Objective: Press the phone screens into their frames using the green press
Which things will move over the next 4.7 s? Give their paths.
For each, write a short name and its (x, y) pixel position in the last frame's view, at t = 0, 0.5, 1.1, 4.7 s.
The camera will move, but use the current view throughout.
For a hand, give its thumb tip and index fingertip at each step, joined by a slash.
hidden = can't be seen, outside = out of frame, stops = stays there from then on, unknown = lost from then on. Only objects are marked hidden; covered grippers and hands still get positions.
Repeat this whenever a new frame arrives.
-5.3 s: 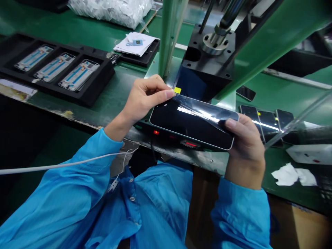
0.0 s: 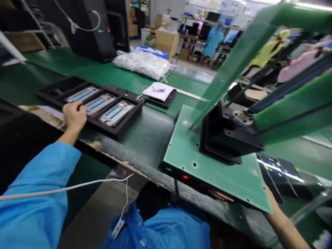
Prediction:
left hand: (78, 108)/(75, 108) (78, 108)/(77, 111) (145, 170)/(146, 170) (209, 169)/(212, 153)

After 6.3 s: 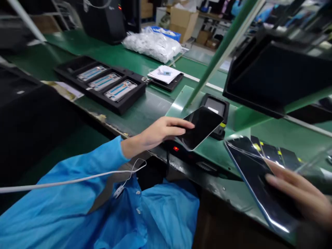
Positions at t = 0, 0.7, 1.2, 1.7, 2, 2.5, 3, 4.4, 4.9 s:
black-screen phone with yellow film tab: (259, 183) (212, 112) (217, 115) hidden hidden hidden hidden hidden hidden
black-screen phone with yellow film tab: (200, 127) (147, 99) (159, 101) (203, 134) (217, 148) (217, 145) (220, 141) (222, 144) (223, 140)
left hand: (188, 133)/(194, 128) (149, 128)/(153, 110) (160, 138)/(159, 110) unknown
right hand: (260, 175)/(255, 166) (219, 124)/(222, 120) (227, 175)/(236, 153) (229, 150)/(218, 145) (238, 156)/(234, 158) (236, 155)/(235, 159) (239, 152)/(234, 153) (247, 154)/(245, 149) (250, 151)/(244, 157)

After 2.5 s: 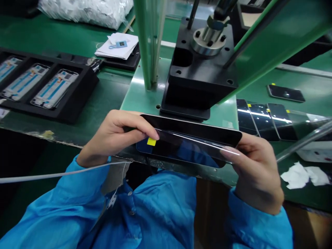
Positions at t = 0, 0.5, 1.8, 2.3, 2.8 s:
black-screen phone with yellow film tab: (188, 140) (192, 133) (195, 137) (192, 135) (189, 136)
left hand: (152, 132)/(157, 138) (154, 127)/(162, 128) (167, 98)/(181, 95) (167, 83)/(171, 101) (244, 205)/(265, 165)
right hand: (216, 147)/(216, 152) (219, 142)/(214, 142) (231, 139)/(228, 132) (233, 142)/(226, 146) (232, 152)/(220, 149)

